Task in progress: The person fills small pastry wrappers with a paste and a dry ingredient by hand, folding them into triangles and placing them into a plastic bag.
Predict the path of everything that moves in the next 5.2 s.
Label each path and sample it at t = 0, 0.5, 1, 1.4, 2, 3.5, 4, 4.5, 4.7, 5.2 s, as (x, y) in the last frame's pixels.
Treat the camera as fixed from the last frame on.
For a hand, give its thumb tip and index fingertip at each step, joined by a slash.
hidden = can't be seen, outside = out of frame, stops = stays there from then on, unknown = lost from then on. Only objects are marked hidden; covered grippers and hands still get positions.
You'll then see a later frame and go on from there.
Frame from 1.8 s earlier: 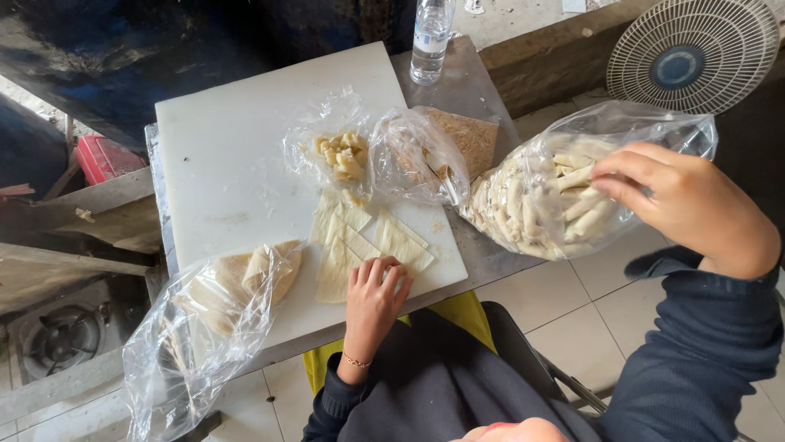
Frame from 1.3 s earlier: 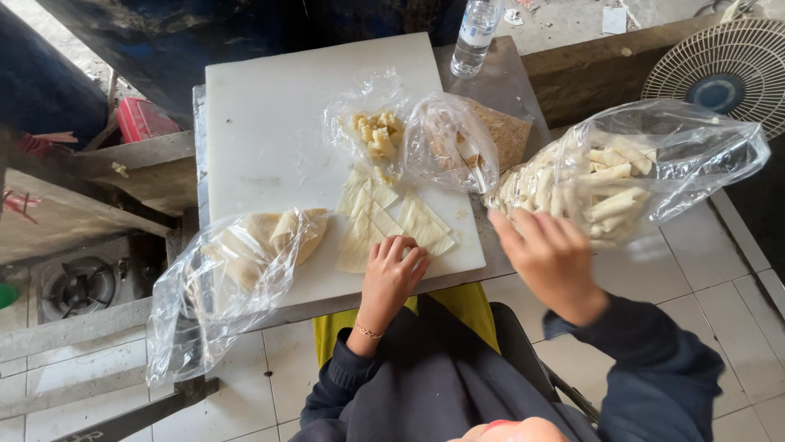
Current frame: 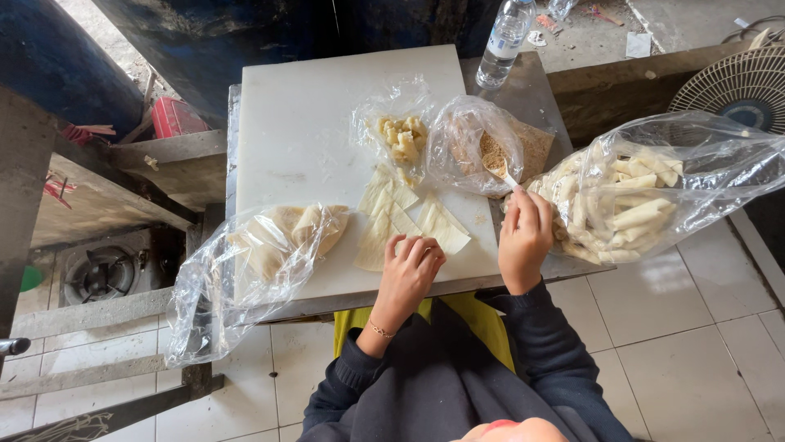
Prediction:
white plastic spoon: (504, 176) (488, 226) (476, 260) (479, 257) (482, 253) (500, 161) stops
triangular pastry wrapper: (442, 227) (442, 227) (442, 227) (442, 227) (445, 244) (445, 241) (442, 233) (441, 227) stops
left hand: (443, 261)/(439, 254) (455, 269)/(452, 259) (427, 274)/(425, 259) (423, 272)/(423, 265) (427, 273)/(431, 261) (437, 278)/(440, 266) (435, 239)/(432, 239) (443, 255)/(441, 249) (440, 249)/(440, 243) (440, 246)/(443, 236)
right hand: (515, 200)/(518, 188) (516, 253)/(519, 248) (512, 271)/(510, 271) (513, 268)/(509, 271) (519, 265)/(520, 261) (454, 276)/(450, 257) (451, 244)/(453, 238) (451, 243)/(447, 237) (454, 249)/(449, 239) (451, 243)/(447, 231)

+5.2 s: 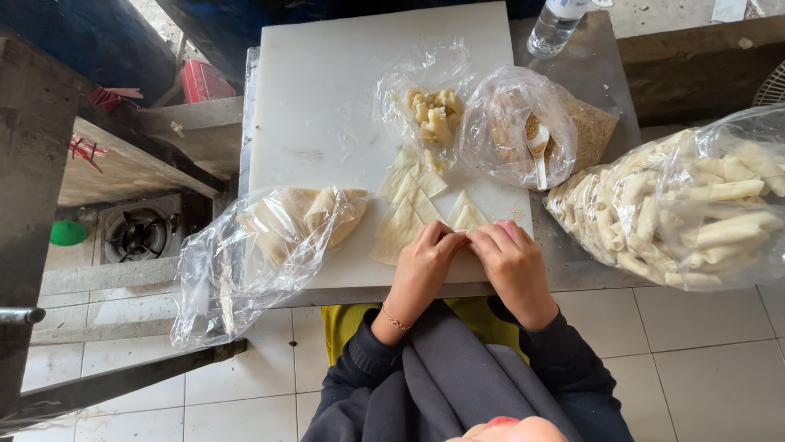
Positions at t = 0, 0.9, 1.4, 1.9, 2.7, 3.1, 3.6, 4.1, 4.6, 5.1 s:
triangular pastry wrapper: (466, 219) (467, 214) (464, 211) (464, 210) (456, 202) (455, 202) (475, 210) (491, 228) hidden hidden
left hand: (460, 245)/(464, 235) (457, 245)/(463, 225) (457, 244)/(462, 220) (461, 244)/(461, 218) (455, 246)/(456, 232) (455, 248)/(457, 235) (453, 250)/(457, 235) (450, 254)/(457, 235) (460, 266)/(460, 254) (462, 271)/(463, 267)
right hand: (473, 243)/(469, 230) (474, 236)/(470, 223) (474, 231)/(469, 217) (475, 228)/(469, 209) (474, 207)/(466, 170) (472, 214)/(470, 198) (489, 215)/(490, 203) (508, 249)/(515, 233) (669, 260)/(688, 240) (529, 189)/(533, 168)

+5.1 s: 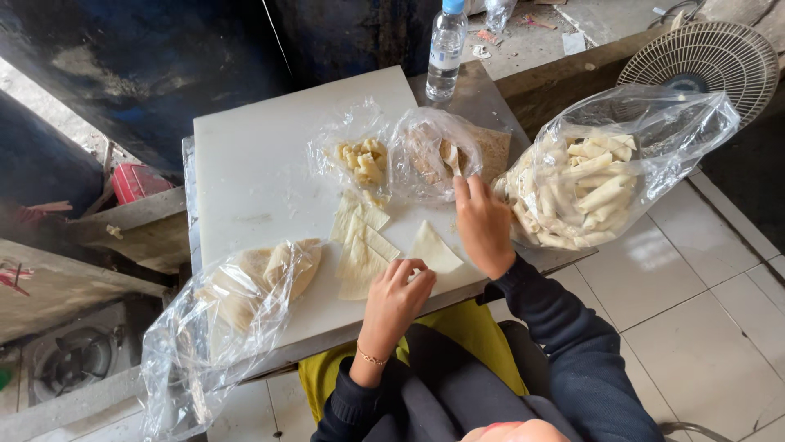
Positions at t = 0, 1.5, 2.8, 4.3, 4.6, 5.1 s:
white plastic spoon: (454, 163) (475, 264) (489, 217) (470, 172) stops
triangular pastry wrapper: (433, 250) (448, 254) (449, 257) (451, 249) stops
right hand: (465, 197)/(461, 179) (507, 287)/(508, 280) (517, 245)/(520, 235) (465, 279)/(458, 262) (458, 284)/(452, 263) (459, 289)/(455, 266)

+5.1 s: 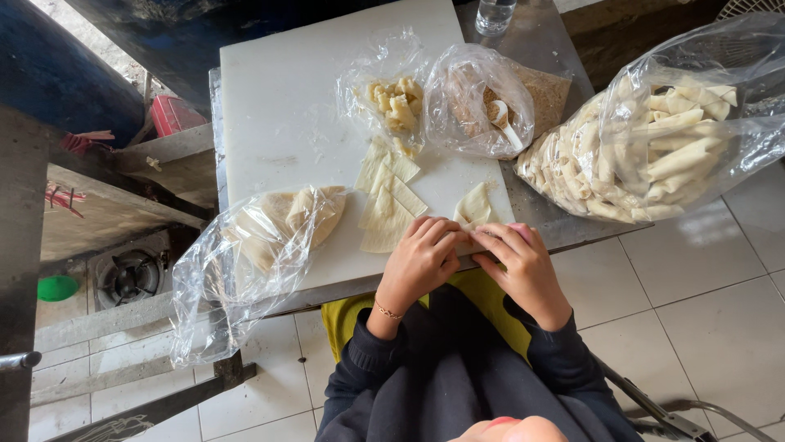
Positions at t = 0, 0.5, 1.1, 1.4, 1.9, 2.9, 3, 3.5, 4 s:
triangular pastry wrapper: (473, 215) (473, 217) (462, 215) (459, 214) (460, 213) (458, 208) (457, 209) (455, 210) (449, 204)
left hand: (452, 252)/(460, 237) (455, 245)/(456, 236) (452, 239)/(454, 224) (458, 238)/(458, 230) (455, 235)/(457, 222) (450, 232)/(450, 215) (449, 232)/(449, 214) (448, 232)/(449, 207) (448, 233)/(448, 206)
right hand: (477, 256)/(474, 231) (474, 256)/(469, 234) (471, 225)/(473, 219) (469, 226)/(470, 217) (467, 232)/(466, 221) (470, 220)/(458, 212) (466, 223)/(459, 213) (460, 218)/(455, 204) (463, 206)/(458, 199)

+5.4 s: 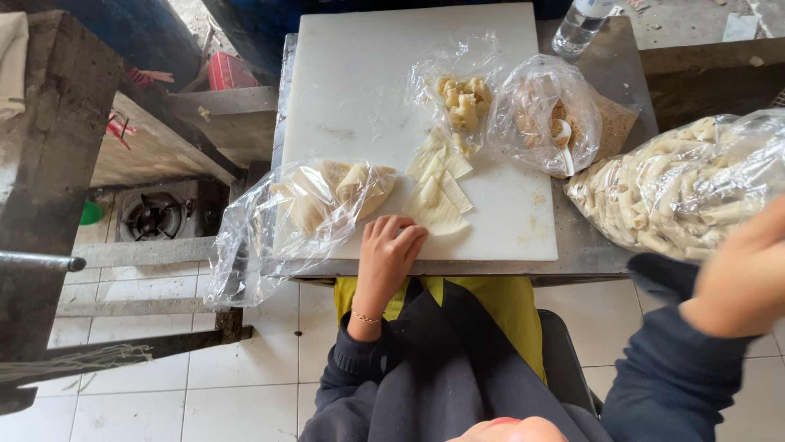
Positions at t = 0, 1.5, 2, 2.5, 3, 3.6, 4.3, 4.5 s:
white plastic spoon: (565, 142) (584, 171) (536, 248) (535, 246) (533, 242) (564, 219) (577, 141) (577, 141)
triangular pastry wrapper: (434, 211) (507, 238) (507, 230) (511, 231) (516, 233) stops
left hand: (426, 236)/(424, 232) (483, 252)/(486, 245) (493, 253)/(494, 248) (490, 253)/(498, 245) (488, 258)/(499, 246) (489, 261)/(498, 250) (488, 263)/(506, 246) (489, 266)/(505, 249)
right hand: (714, 191)/(717, 170) (598, 204)/(600, 185) (574, 271)/(569, 262) (569, 265)/(564, 261) (571, 266)/(564, 262) (598, 251)/(598, 240) (557, 221)/(574, 213) (539, 262)/(546, 257)

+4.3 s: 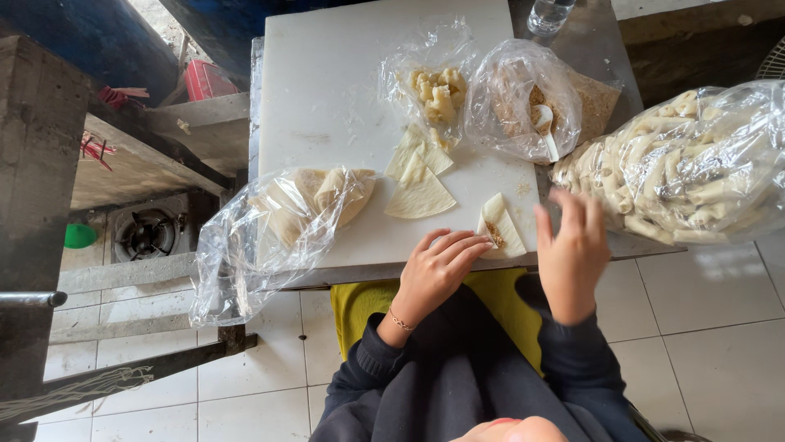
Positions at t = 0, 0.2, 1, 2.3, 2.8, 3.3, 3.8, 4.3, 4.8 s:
triangular pastry wrapper: (499, 228) (498, 228) (490, 224) (490, 212) (489, 206) (488, 203) (483, 202) (484, 196) (486, 183)
left hand: (472, 259)/(487, 240) (473, 262)/(487, 244) (481, 250)/(481, 242) (484, 229)/(487, 222) (479, 222)/(487, 213) (477, 220)/(482, 203) stops
right hand: (536, 210)/(552, 200) (522, 253)/(528, 247) (497, 253)/(495, 238) (496, 221)/(498, 213) (501, 223)/(491, 208) (496, 217)/(490, 204) (495, 207)/(489, 194) (497, 202)/(493, 182) (488, 191)/(496, 168)

